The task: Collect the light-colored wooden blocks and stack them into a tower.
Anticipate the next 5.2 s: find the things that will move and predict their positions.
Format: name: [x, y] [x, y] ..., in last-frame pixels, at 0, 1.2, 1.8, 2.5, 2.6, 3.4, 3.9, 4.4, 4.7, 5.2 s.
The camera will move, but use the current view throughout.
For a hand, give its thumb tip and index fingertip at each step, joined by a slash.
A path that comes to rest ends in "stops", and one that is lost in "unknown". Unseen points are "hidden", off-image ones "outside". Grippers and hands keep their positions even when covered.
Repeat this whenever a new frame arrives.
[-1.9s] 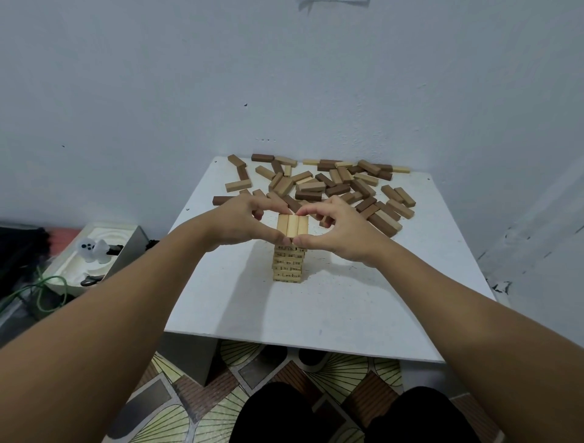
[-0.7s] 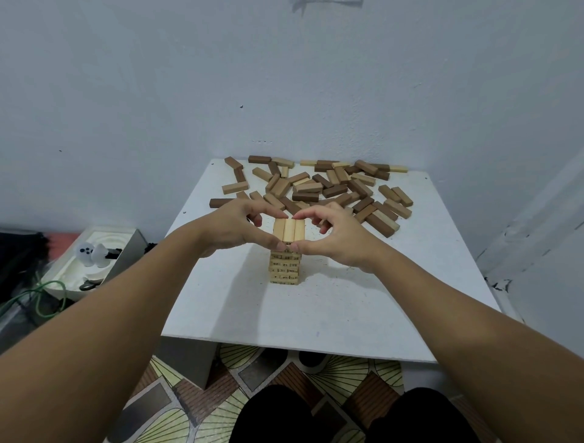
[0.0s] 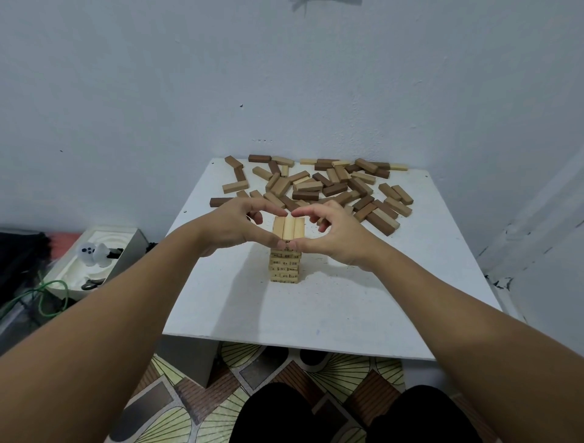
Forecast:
left hand: [284, 246]/[289, 214] [319, 166]/[319, 167] [331, 168]/[339, 166] [312, 172]/[321, 165] [313, 172]/[317, 166] [313, 173]/[314, 171] [312, 167]/[319, 170] [312, 160]/[318, 156] [311, 169]/[309, 162] [311, 165]/[311, 160]
right hand: [291, 242]/[292, 212] [349, 184]/[345, 178] [346, 179]/[342, 179] [339, 177]/[340, 171] [338, 177]/[337, 167] [343, 175]/[342, 172] [347, 170]/[341, 171] [346, 162]/[353, 157] [346, 169]/[351, 164] [346, 168]/[354, 171]

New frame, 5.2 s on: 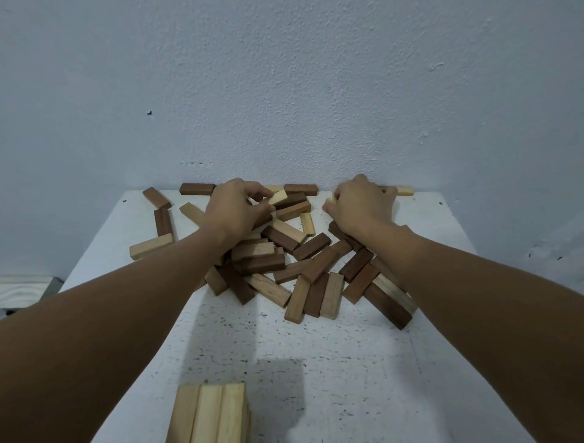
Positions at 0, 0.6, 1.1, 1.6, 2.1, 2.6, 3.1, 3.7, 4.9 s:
light wooden block: [276, 198] [276, 199] [292, 202] [354, 282] [424, 442] outside outside outside outside
light wooden block: [331, 200] [322, 205] [332, 216] [392, 344] outside outside outside outside outside
left hand: [272, 201]/[273, 192] [272, 204]/[272, 193] [290, 203]/[287, 195] [351, 286]/[345, 272] outside/[396, 434] outside/[376, 437] outside/[379, 435] outside/[375, 431] outside/[347, 404]
right hand: [327, 199]/[338, 201] [317, 205]/[322, 190] [322, 219]/[327, 204] [377, 337]/[381, 324] [424, 434]/[435, 423] outside [432, 438]/[432, 437] [423, 441]/[420, 409] outside/[408, 428]

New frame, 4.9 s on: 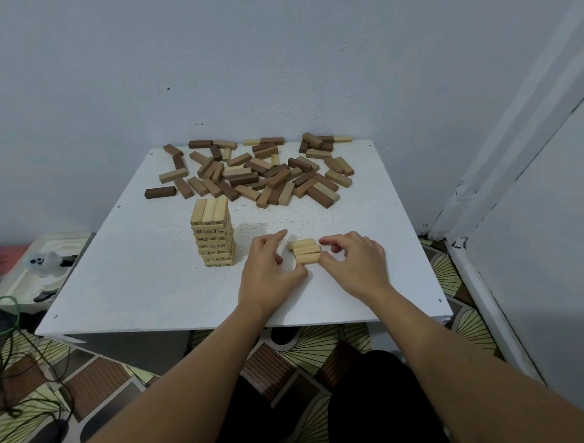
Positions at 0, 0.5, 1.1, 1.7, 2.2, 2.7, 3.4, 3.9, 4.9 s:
left hand: [303, 262]/[285, 226] [302, 263]/[290, 234] [299, 262]/[289, 240] [300, 258]/[291, 244] [300, 258]/[289, 242] [299, 259]/[290, 244] [300, 259]/[287, 241] [299, 265]/[287, 254] [299, 261]/[291, 252]
right hand: [321, 248]/[319, 240] [323, 248]/[319, 247] [321, 250]/[322, 256] [322, 246]/[321, 251] [324, 245]/[323, 254] [327, 243]/[322, 252] [322, 245]/[320, 239] [315, 260]/[328, 240] [313, 258]/[320, 255]

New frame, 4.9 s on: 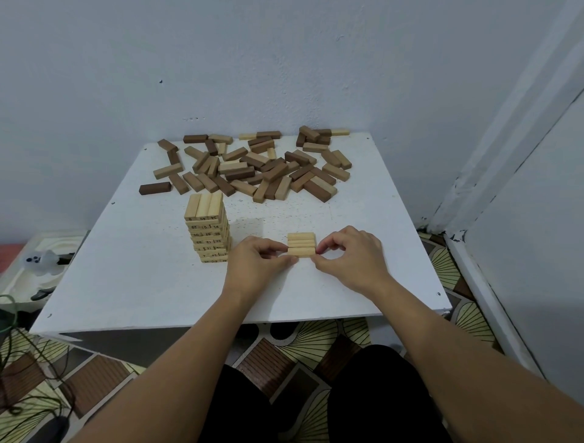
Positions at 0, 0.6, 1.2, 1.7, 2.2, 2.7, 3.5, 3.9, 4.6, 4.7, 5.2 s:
light wooden block: [301, 252] [302, 251] [302, 251] [304, 251] [310, 220] [237, 186] [198, 204] stops
light wooden block: [301, 244] [302, 244] [302, 243] [304, 243] [310, 211] [237, 175] [198, 196] stops
light wooden block: [301, 237] [301, 235] [302, 236] [305, 235] [311, 202] [236, 165] [198, 188] [200, 192] [198, 189] stops
left hand: [297, 257]/[288, 247] [298, 255]/[281, 226] [300, 254]/[293, 227] [301, 252]/[301, 231] [304, 220]/[303, 193] [231, 191]/[231, 155] [194, 211]/[199, 184] [195, 211]/[198, 188] [193, 213]/[195, 186] [193, 214]/[195, 188] [190, 219]/[191, 184]
right hand: [311, 253]/[317, 250] [310, 251]/[321, 228] [311, 249]/[309, 225] [310, 251]/[311, 230] [317, 226]/[315, 197] [247, 194]/[242, 164] [207, 208]/[208, 181] [211, 210]/[208, 186] [208, 210]/[210, 186] [207, 210]/[209, 186] [212, 211]/[214, 183]

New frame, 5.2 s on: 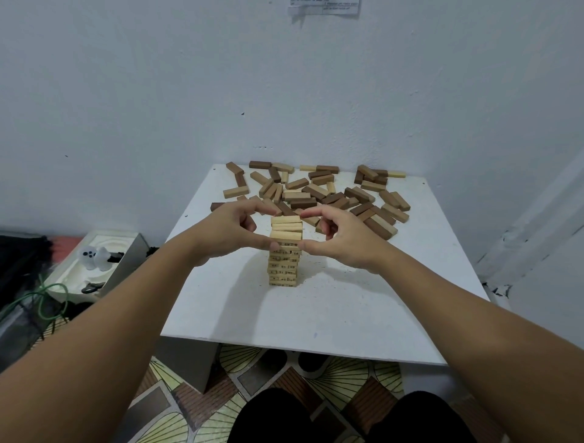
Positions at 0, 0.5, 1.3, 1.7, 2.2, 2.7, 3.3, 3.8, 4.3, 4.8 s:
left hand: [278, 246]/[281, 214] [282, 242]/[283, 214] [273, 240]/[269, 221] [272, 242]/[267, 226] [275, 241]/[269, 221] [276, 241]/[278, 212] [277, 241]/[282, 216] [278, 227]/[276, 206] [315, 179]/[315, 181] [295, 180]/[296, 180]
right hand: [299, 241]/[299, 214] [297, 237]/[295, 213] [295, 243]/[304, 227] [296, 243]/[305, 226] [295, 240]/[301, 213] [294, 241]/[297, 213] [295, 242]/[299, 217] [303, 228]/[304, 216] [355, 218]/[351, 210] [320, 194]/[313, 188]

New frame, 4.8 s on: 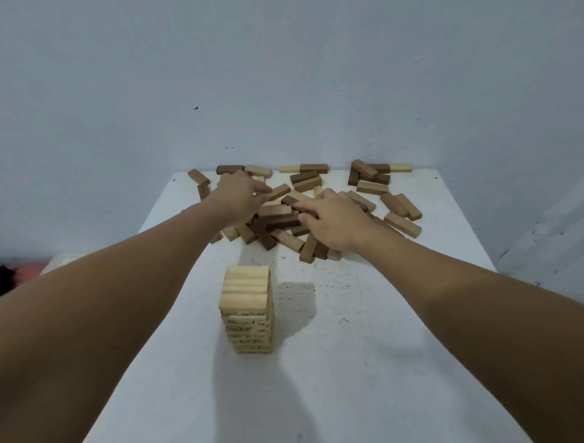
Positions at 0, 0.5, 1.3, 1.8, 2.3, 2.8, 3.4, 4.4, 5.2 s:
light wooden block: hidden [255, 204] [253, 206] [252, 208] [252, 206] [250, 207] [250, 207] [250, 204] [275, 180]
light wooden block: [259, 180] [259, 180] [259, 180] [259, 180] [263, 185] [267, 182] [288, 179] [300, 189] [348, 233]
light wooden block: [289, 169] [289, 169] [289, 169] [289, 169] [289, 169] [289, 169] [289, 169] [289, 184] [333, 224]
left hand: [268, 192]/[272, 190] [239, 209]/[245, 203] [245, 210]/[239, 211] [243, 210]/[241, 210] [243, 209]/[241, 208] [243, 210]/[240, 208] [243, 210]/[241, 208] [245, 202]/[243, 201] [268, 181]/[260, 183]
right hand: [301, 210]/[292, 201] [288, 207]/[284, 205] [260, 192]/[259, 188] [269, 192]/[281, 197] [255, 191]/[262, 191] [266, 189]/[270, 171] [289, 179]/[290, 174] [293, 185]/[296, 188] [341, 227]/[342, 228]

